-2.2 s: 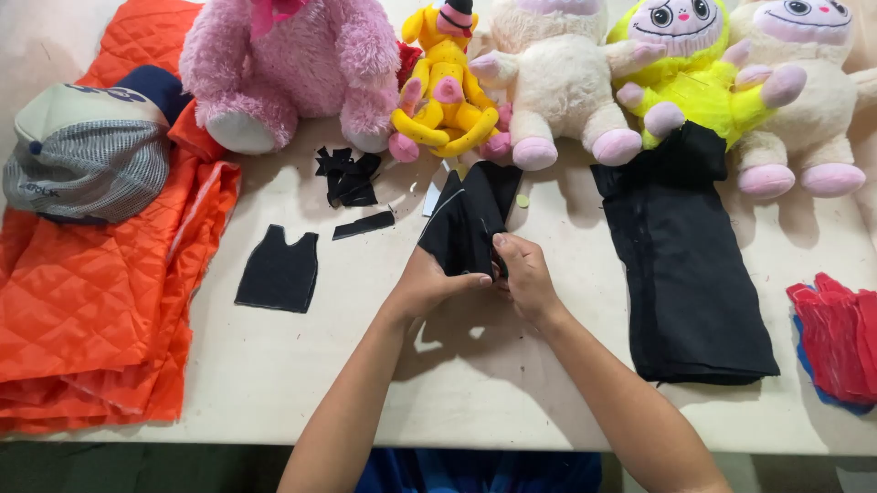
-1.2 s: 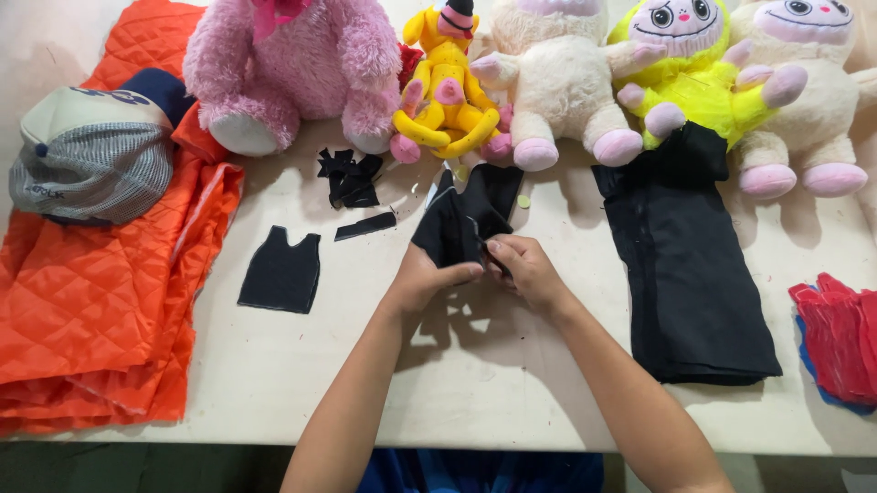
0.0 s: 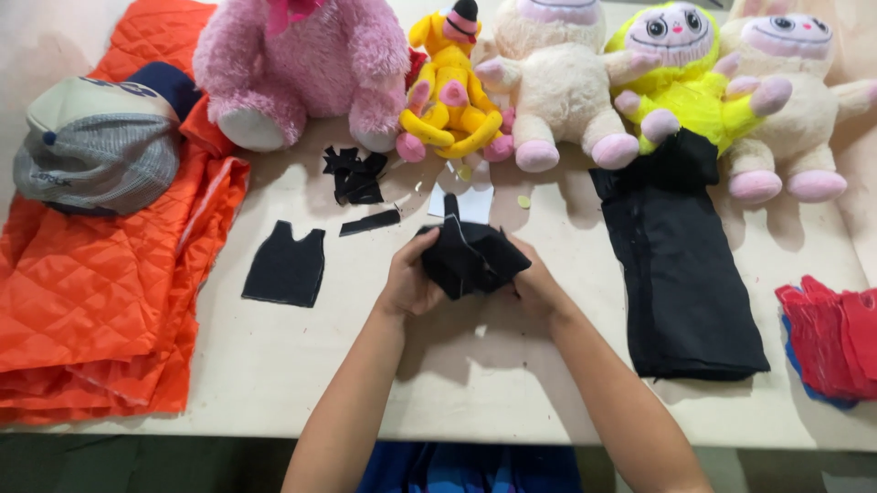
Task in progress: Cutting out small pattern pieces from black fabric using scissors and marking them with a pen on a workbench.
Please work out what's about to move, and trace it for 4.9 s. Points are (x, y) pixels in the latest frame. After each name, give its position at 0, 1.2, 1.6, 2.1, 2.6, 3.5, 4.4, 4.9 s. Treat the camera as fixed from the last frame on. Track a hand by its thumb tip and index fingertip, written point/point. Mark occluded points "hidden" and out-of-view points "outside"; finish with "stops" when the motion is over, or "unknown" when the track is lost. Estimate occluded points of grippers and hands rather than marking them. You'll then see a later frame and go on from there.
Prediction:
black fabric piece with white outline: (471, 255) (477, 231) (487, 224) (485, 221) (485, 224) stops
small black thread snips: hidden (536, 230) (492, 250) (494, 254) (498, 254) stops
left hand: (438, 223)/(462, 224) (477, 240)/(466, 222) (460, 234)/(448, 215) (474, 236)/(459, 216) (484, 240)/(466, 217) (486, 243)/(472, 222) (494, 249)/(477, 219) (497, 253)/(480, 224)
right hand: (502, 241)/(503, 219) (522, 226)/(525, 209) (486, 249)/(471, 245) (501, 236)/(476, 256) (500, 233)/(491, 261) stops

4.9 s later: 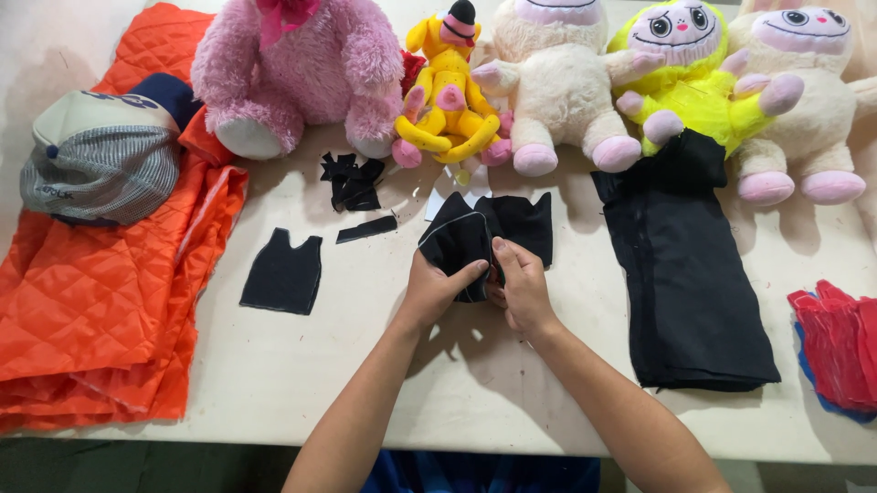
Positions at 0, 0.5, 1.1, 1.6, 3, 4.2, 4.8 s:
black fabric piece with white outline: (477, 236) (480, 236) (482, 238) (484, 239) (475, 241) (484, 258) (486, 262)
small black thread snips: (495, 264) (498, 263) (500, 264) (502, 264) (558, 231) (505, 260) (507, 253)
left hand: (487, 261)/(471, 231) (490, 264)/(476, 233) (492, 269)/(479, 237) (495, 273)/(483, 238) (425, 220)/(440, 213) (466, 240)/(463, 247) (472, 242)/(483, 242)
right hand: (498, 240)/(490, 268) (502, 237)/(492, 266) (501, 237)/(493, 269) (505, 236)/(495, 269) (543, 226)/(546, 219) (490, 253)/(495, 244) (488, 247)/(493, 244)

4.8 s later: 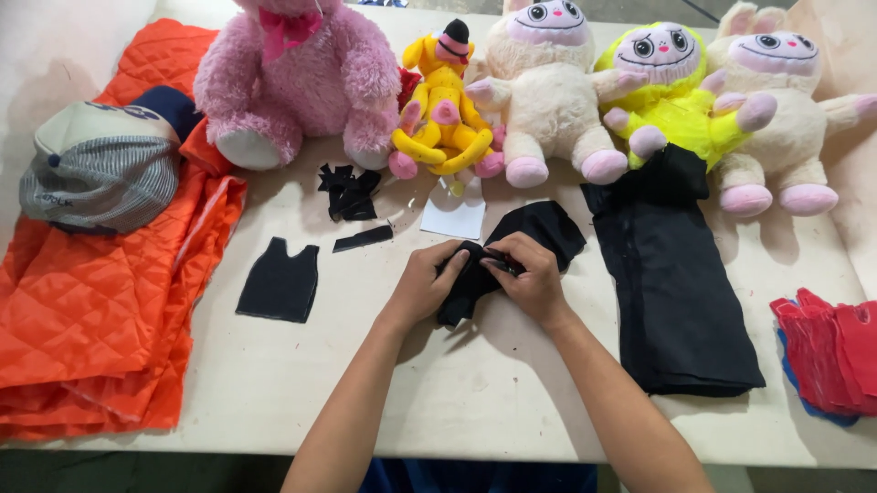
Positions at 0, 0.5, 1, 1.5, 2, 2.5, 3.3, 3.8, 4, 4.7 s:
small black thread snips: (500, 262) (505, 261) (504, 256) (510, 255) (489, 254) (483, 261) stops
left hand: (466, 251)/(477, 250) (468, 264)/(480, 259) (457, 256)/(481, 250) (474, 276)/(485, 266) (469, 263)/(468, 239) (471, 268)/(473, 241) (475, 272)/(477, 238) stops
right hand: (482, 255)/(486, 253) (485, 254)/(482, 249) (488, 250)/(489, 239) (501, 247)/(506, 240) (500, 240)/(491, 262) (491, 251)/(498, 277) stops

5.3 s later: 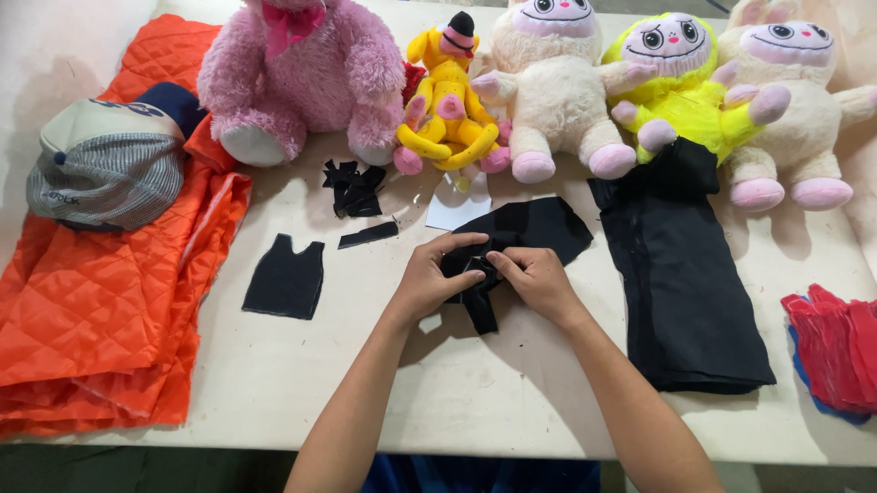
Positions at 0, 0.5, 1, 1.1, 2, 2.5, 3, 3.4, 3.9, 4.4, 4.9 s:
black fabric piece with white outline: (489, 251) (488, 249) (491, 250) (492, 253) (476, 277) (474, 271) (504, 283) (483, 286) (479, 269) (479, 285) (479, 282)
small black thread snips: (484, 259) (484, 258) (530, 249) (521, 243) (517, 268) (507, 261) (544, 233) (524, 247) (528, 247) (527, 249) (517, 243)
left hand: (486, 275)/(486, 233) (485, 277)/(485, 235) (481, 274)/(481, 227) (483, 278)/(482, 230) (446, 246)/(461, 216) (455, 260)/(463, 219) (471, 265)/(498, 247) (470, 266)/(472, 270) (449, 242)/(467, 247) (457, 259)/(469, 275) (444, 251)/(461, 244)
right hand: (496, 250)/(501, 278) (493, 248)/(499, 277) (500, 251)/(513, 244) (510, 246)/(514, 224) (486, 273)/(494, 225) (485, 261)/(488, 259) (514, 231)/(511, 249) (495, 255)/(507, 266) (499, 245)/(500, 244) (487, 252)/(490, 245) (493, 253)/(489, 243)

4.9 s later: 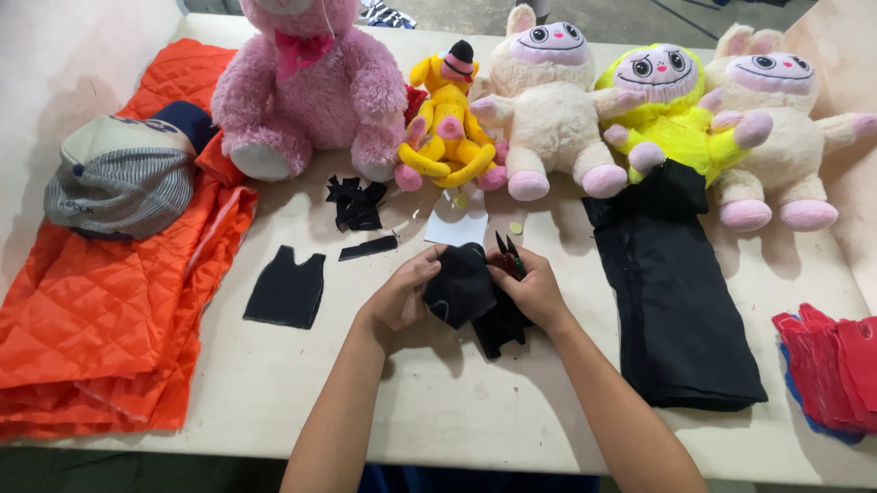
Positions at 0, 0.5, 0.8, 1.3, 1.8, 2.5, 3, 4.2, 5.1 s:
small black thread snips: (511, 257) (515, 255) (519, 253) (497, 269) (481, 278) (476, 275) (474, 273) stops
left hand: (440, 264)/(456, 258) (449, 269)/(461, 236) (449, 268)/(472, 253) (460, 265)/(451, 235) (459, 272)/(452, 233) (472, 282)/(462, 233) (470, 281)/(458, 229) (478, 285)/(461, 226) (481, 288)/(464, 226)
right hand: (487, 267)/(483, 257) (488, 265)/(488, 257) (500, 258)/(497, 252) (503, 261)/(496, 291) (484, 271)/(497, 305) (482, 271)/(484, 302) stops

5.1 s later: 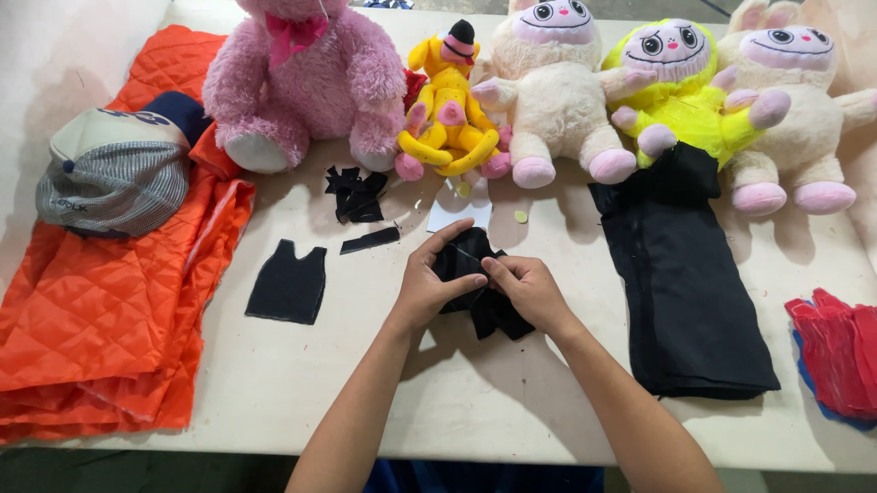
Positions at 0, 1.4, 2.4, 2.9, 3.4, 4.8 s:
small black thread snips: (477, 260) (476, 263) (478, 261) (515, 254) (527, 235) (480, 260)
left hand: (487, 282)/(469, 217) (492, 294)/(482, 227) (497, 297)/(484, 225) (457, 257)/(469, 220) (463, 257)/(475, 237) (481, 275)/(479, 233)
right hand: (488, 258)/(491, 290) (489, 259)/(502, 295) (489, 260)/(503, 293) (491, 261)/(490, 254) (521, 239)/(511, 230) (495, 258)/(485, 283)

